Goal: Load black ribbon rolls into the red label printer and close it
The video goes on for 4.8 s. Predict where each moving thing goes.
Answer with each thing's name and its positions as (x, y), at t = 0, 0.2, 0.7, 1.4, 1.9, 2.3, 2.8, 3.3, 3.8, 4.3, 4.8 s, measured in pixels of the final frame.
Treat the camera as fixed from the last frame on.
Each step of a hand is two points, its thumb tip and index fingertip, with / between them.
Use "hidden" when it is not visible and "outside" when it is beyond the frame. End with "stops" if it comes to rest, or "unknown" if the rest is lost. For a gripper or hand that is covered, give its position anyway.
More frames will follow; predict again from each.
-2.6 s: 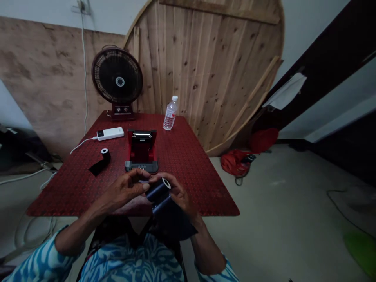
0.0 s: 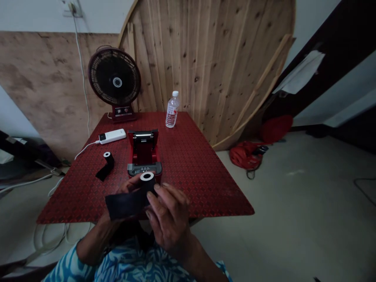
black ribbon roll with white core: (147, 185) (145, 185) (146, 156) (144, 156) (147, 160) (145, 157) stops
left hand: (145, 187)/(150, 177) (145, 193)/(146, 179) (146, 159)/(150, 153) (146, 155)/(149, 154) (143, 164)/(147, 165) (145, 176)/(147, 173) (143, 181)/(148, 175) (131, 157)/(129, 148) (131, 165)/(132, 153) (131, 168)/(131, 154) (132, 157)/(132, 150)
right hand: (151, 211)/(147, 192) (151, 209)/(146, 192) (182, 190)/(176, 181) (186, 190)/(180, 184) (185, 190)/(179, 184) (173, 168)/(167, 162) (159, 138)/(155, 141) (159, 157)/(157, 150) (163, 157)/(160, 151) (164, 161)/(159, 157) (164, 161)/(158, 157)

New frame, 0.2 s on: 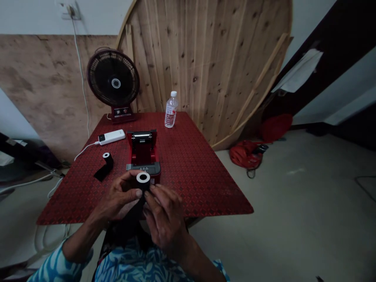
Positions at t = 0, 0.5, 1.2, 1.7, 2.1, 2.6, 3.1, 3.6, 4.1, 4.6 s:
black ribbon roll with white core: (143, 185) (145, 156) (143, 156) (146, 160) (143, 157) stops
left hand: (143, 192)/(145, 178) (144, 159)/(149, 153) (145, 155)/(148, 154) (142, 164)/(146, 165) (144, 175)/(146, 173) (141, 181)/(147, 175) (129, 157)/(128, 149) (130, 165)/(131, 153) (130, 168)/(130, 154) (131, 157)/(131, 150)
right hand: (149, 209)/(144, 192) (181, 190)/(175, 181) (185, 189)/(179, 184) (184, 190)/(178, 184) (172, 168)/(166, 162) (157, 138)/(154, 142) (158, 157)/(156, 150) (162, 157)/(159, 151) (163, 161)/(158, 156) (163, 161)/(158, 157)

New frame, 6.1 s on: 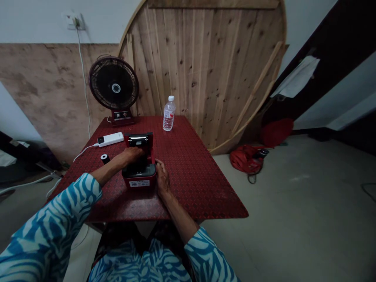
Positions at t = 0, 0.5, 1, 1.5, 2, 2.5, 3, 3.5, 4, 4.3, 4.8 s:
black ribbon roll with white core: (105, 160) (105, 160) (100, 165) (105, 161) (126, 155) (134, 159) (143, 164) (139, 161) stops
black ribbon roll with white core: (143, 159) (145, 160) (178, 159) (185, 165) stops
left hand: (139, 160)/(143, 160) (141, 166)/(145, 150) (107, 153)/(109, 147) (107, 163)/(106, 156) (125, 161)/(129, 153) (141, 161)/(142, 162) (139, 165)/(141, 161) (135, 172)/(138, 173) (135, 178)/(139, 176) (125, 157)/(124, 151) (128, 163)/(127, 153)
right hand: (158, 163)/(154, 159) (152, 163)/(152, 152) (177, 163)/(179, 154) (182, 167)/(184, 159) (194, 161)/(194, 156) (192, 161)/(190, 157) (194, 160)/(192, 157) (180, 150)/(179, 143) (155, 149)/(153, 152) (154, 157)/(153, 152) (155, 158)/(155, 152)

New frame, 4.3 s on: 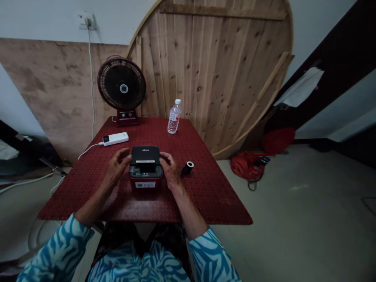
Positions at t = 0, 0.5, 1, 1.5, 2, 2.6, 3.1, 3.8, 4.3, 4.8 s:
red and black label printer: (146, 168) (145, 168) (145, 167) (145, 167) (147, 167) (149, 166) (154, 164) stops
black ribbon roll with white core: (146, 161) (146, 161) (146, 161) (146, 161) (139, 156) (131, 149) (111, 159) (115, 158) stops
black ribbon roll with white core: (189, 168) (189, 168) (189, 168) (189, 168) (189, 168) (189, 168) (189, 168) (188, 169) (172, 194) (156, 186)
left hand: (132, 157)/(131, 151) (135, 163)/(134, 153) (132, 169)/(133, 155) (132, 169)/(134, 155) (147, 159)/(150, 159) (129, 154)/(131, 142) (114, 161)/(111, 152) (140, 171)/(140, 163) (163, 195)/(169, 178) (150, 190)/(158, 178)
right hand: (160, 159)/(159, 154) (162, 160)/(161, 154) (165, 164)/(160, 159) (165, 166)/(160, 160) (165, 167)/(160, 162) (165, 168)/(160, 163) (179, 170)/(179, 160) (182, 170)/(183, 161) (178, 201)/(169, 178) (182, 190)/(180, 176)

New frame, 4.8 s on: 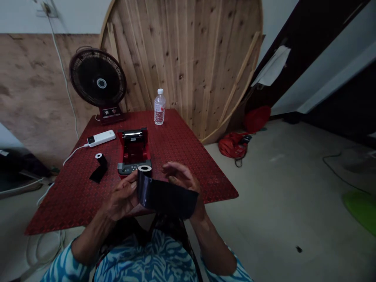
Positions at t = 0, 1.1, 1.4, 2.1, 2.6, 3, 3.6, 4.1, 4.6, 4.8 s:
black ribbon roll with white core: (145, 179) (146, 181) (149, 187) (152, 193) (149, 197) (132, 167) (133, 158) (135, 156) stops
left hand: (138, 185)/(147, 172) (144, 192)/(145, 172) (147, 199)/(146, 178) (151, 201)/(150, 186) (148, 206)/(148, 197) (128, 175)/(123, 168) (133, 158)/(133, 156) (136, 157)/(131, 155) (131, 167)/(133, 167) (131, 176)/(134, 173)
right hand: (169, 179)/(167, 166) (161, 201)/(153, 202) (157, 196)/(154, 190) (159, 190)/(156, 191) (156, 196)/(155, 199) (169, 186)/(169, 172) (184, 182)/(179, 177) (185, 182)/(180, 178) (184, 183)/(179, 179) (180, 180)/(175, 176)

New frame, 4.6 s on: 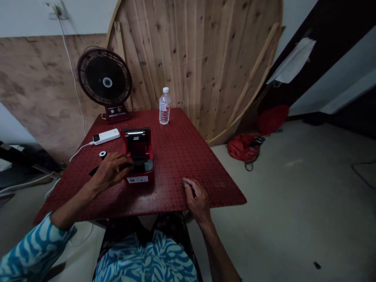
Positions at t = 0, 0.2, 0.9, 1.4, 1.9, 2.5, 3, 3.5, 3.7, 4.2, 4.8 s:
red and black label printer: (139, 159) (139, 159) (131, 160) (132, 163) (132, 163) (133, 161) (134, 162) (135, 161) (136, 162) stops
left hand: (132, 166)/(135, 166) (132, 175)/(135, 172) (132, 181)/(136, 174) (125, 158)/(124, 148) (124, 164)/(125, 152) (125, 165)/(126, 152) (125, 165)/(125, 153) (125, 165)/(126, 152) (125, 166)/(126, 153) (127, 157)/(129, 148) (138, 159)/(143, 156)
right hand: (186, 185)/(182, 181) (182, 182)/(177, 178) (152, 145)/(149, 147) (151, 154)/(151, 147) (155, 155)/(154, 148) (160, 159)/(154, 152) (161, 157)/(154, 152) (158, 158)/(153, 151) (159, 158)/(154, 151) stops

